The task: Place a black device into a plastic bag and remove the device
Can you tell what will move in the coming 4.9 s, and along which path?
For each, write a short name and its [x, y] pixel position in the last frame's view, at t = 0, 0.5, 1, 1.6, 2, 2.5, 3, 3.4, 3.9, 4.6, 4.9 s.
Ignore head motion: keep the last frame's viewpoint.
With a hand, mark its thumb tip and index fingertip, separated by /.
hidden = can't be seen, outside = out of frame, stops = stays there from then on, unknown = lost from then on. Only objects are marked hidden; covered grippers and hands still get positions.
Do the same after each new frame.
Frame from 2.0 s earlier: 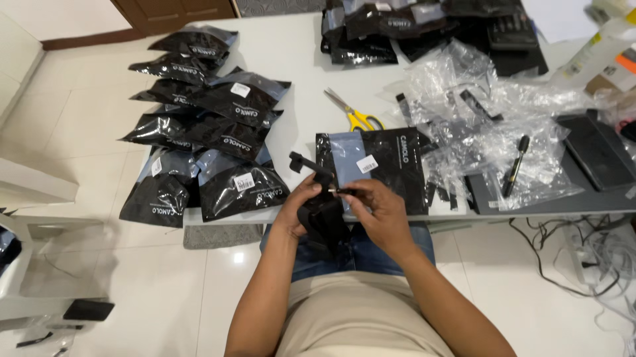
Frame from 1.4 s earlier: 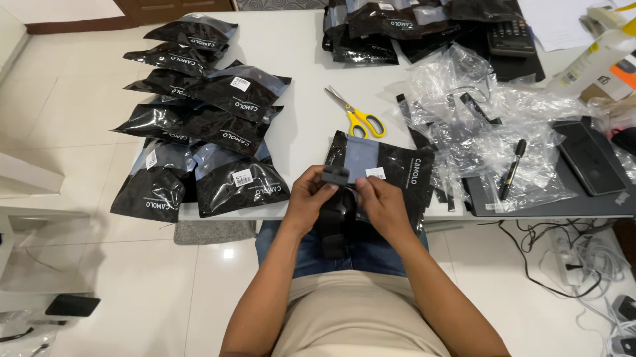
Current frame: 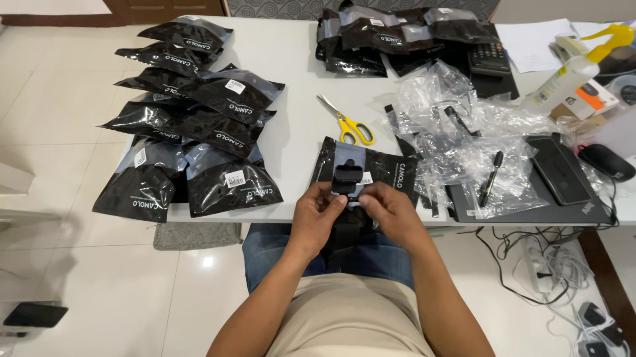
black phone mount with strap: [346, 206] [347, 206] [346, 206] [352, 213] [349, 212] [349, 212] [347, 218] [350, 221] [342, 222] [354, 203] [346, 205]
left hand: [344, 196]/[342, 188] [345, 197]/[342, 189] [346, 196]/[344, 189] [351, 203]/[348, 193] [347, 202]/[345, 193] [348, 203]/[347, 195] [345, 207]/[344, 197] [349, 212]/[347, 196] [344, 208]/[344, 202] [385, 238]/[337, 179] [365, 218]/[335, 194]
right hand: [361, 199]/[359, 198] [373, 193]/[361, 198] [366, 200]/[364, 206] [370, 197]/[360, 203] [368, 205]/[365, 209] [369, 205]/[369, 217] [367, 212]/[362, 215] [369, 209]/[359, 222] [360, 225]/[364, 217] [372, 200]/[363, 205] [365, 207]/[364, 187]

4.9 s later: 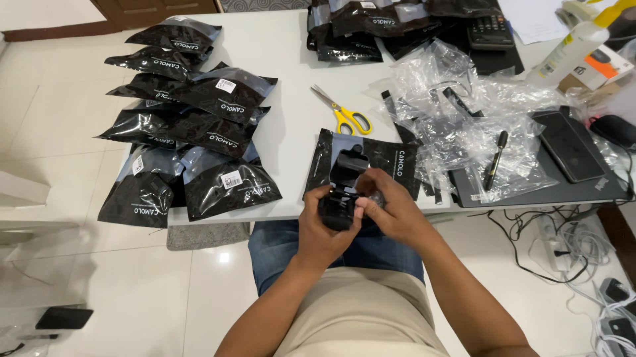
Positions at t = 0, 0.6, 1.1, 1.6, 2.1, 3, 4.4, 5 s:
black phone mount with strap: [341, 198] [341, 211] [340, 213] [345, 218] [345, 219] [350, 233] [361, 223] [356, 227]
left hand: [360, 211]/[329, 188] [350, 208]/[347, 179] [334, 204]/[345, 200] [337, 211]/[348, 211] [337, 211]/[350, 209] [335, 223]/[348, 210] [364, 236]/[356, 204] [356, 246]/[365, 237]
right hand: [360, 199]/[359, 179] [365, 196]/[363, 188] [357, 204]/[352, 200] [365, 207]/[357, 209] [367, 208]/[361, 209] [369, 214]/[357, 220] [365, 189]/[367, 177] [355, 195]/[344, 195]

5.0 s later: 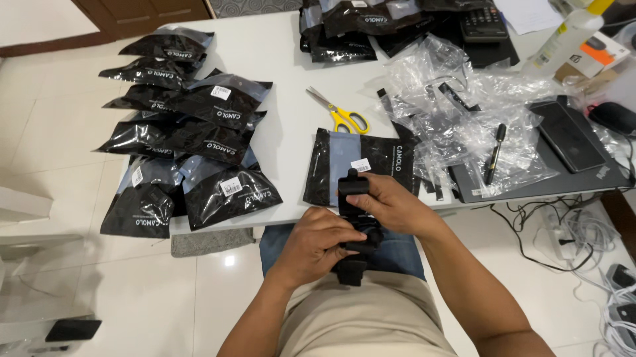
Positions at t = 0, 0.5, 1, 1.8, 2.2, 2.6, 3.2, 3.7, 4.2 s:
black phone mount with strap: [356, 226] [349, 210] [348, 209] [332, 209] [332, 213] [334, 217] [351, 196] [386, 177] [354, 201]
left hand: [357, 246]/[365, 237] [359, 252]/[331, 209] [354, 229]/[348, 221] [332, 200]/[323, 176] [328, 201]/[326, 188] [331, 213]/[324, 181] [338, 229]/[322, 187] [338, 216]/[329, 196] [337, 216]/[339, 182]
right hand: [354, 194]/[342, 195] [352, 178]/[344, 179] [347, 182]/[340, 183] [335, 212]/[326, 186] [339, 207]/[325, 191] [342, 204]/[331, 187] [368, 174]/[367, 152] [411, 148]/[406, 144] [375, 176]/[368, 172]

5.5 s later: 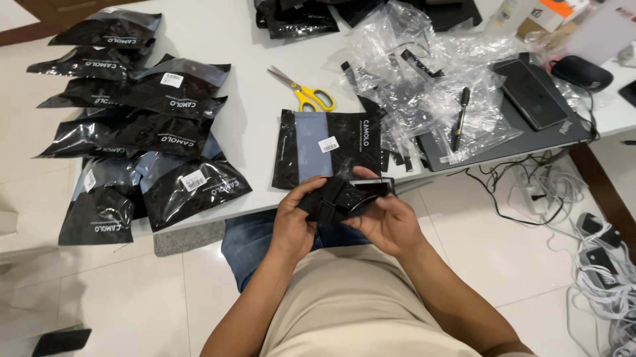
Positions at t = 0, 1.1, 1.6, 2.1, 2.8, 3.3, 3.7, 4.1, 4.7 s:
black phone mount with strap: [343, 198] [446, 185] [434, 185] [423, 185] [420, 183] [421, 183] [419, 184] [424, 188] [378, 204]
black and blue CAMOLO plastic bag: [328, 150] [331, 152] [321, 161] [315, 160] [317, 161] [315, 161] [304, 160] [339, 113] [315, 97]
left hand: [317, 194]/[321, 178] [381, 163]/[368, 146] [382, 183]/[352, 158] [359, 186]/[339, 178] [366, 195]/[346, 179] [352, 187]/[343, 180] [340, 193]/[344, 183] [331, 173]/[339, 167] [342, 171]/[326, 140]
right hand: [378, 202]/[358, 171] [480, 195]/[458, 178] [465, 196]/[443, 178] [455, 196]/[435, 176] [450, 193]/[432, 177] [452, 193]/[434, 180] [446, 193]/[433, 183] [455, 193]/[436, 180] [401, 202]/[387, 179]

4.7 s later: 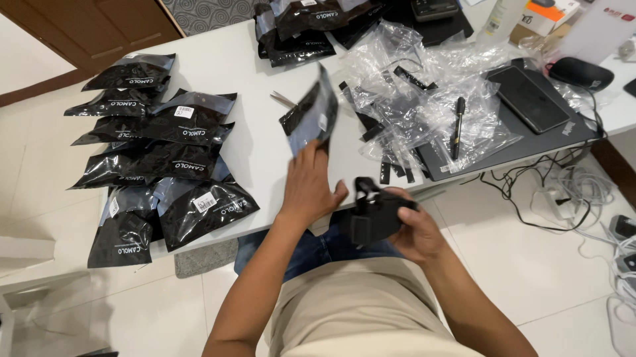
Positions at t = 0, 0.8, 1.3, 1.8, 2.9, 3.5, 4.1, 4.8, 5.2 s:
black phone mount with strap: [378, 214] [341, 203] [361, 185] [365, 189] hidden hidden hidden hidden hidden
black and blue CAMOLO plastic bag: [311, 117] [305, 142] [312, 151] [309, 152] [332, 146] [334, 151] [314, 149] [318, 135] [321, 140]
left hand: [342, 184]/[324, 156] [342, 184]/[336, 167] [338, 195]/[341, 171] [337, 197]/[340, 162] [347, 186]/[354, 181] [341, 182]/[348, 172] [270, 126]/[274, 93] [307, 154]/[296, 141] [306, 153]/[299, 143]
right hand: [400, 211]/[386, 190] [363, 193]/[352, 165] [383, 177]/[374, 176] [368, 194]/[371, 182] [361, 174]/[356, 169] [334, 190]/[331, 173] [347, 155]/[348, 146] [339, 144]/[367, 82] [331, 158]/[332, 124]

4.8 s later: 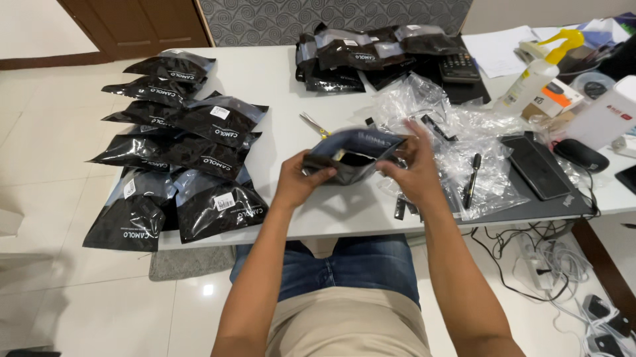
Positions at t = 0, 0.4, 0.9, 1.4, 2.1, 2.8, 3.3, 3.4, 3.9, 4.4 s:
black and blue CAMOLO plastic bag: [353, 159] [351, 164] [344, 175] [339, 189] [342, 209] [331, 211] [329, 221] [333, 225] [336, 229] [352, 225]
left hand: [337, 175]/[329, 160] [335, 174]/[330, 162] [311, 154]/[312, 158] [313, 143]/[313, 141] [333, 163]/[338, 163] [321, 168]/[322, 162] [317, 187]/[322, 182] [334, 197]/[338, 186] [345, 197]/[344, 195] [353, 204]/[347, 201]
right hand: [375, 170]/[409, 121] [358, 183]/[364, 152] [368, 160]/[369, 161] [355, 174]/[353, 175] [340, 169]/[344, 173] [345, 174]/[346, 176] [347, 190]/[348, 185] [347, 191]/[348, 188] [350, 195]/[351, 197] [369, 198]/[370, 200]

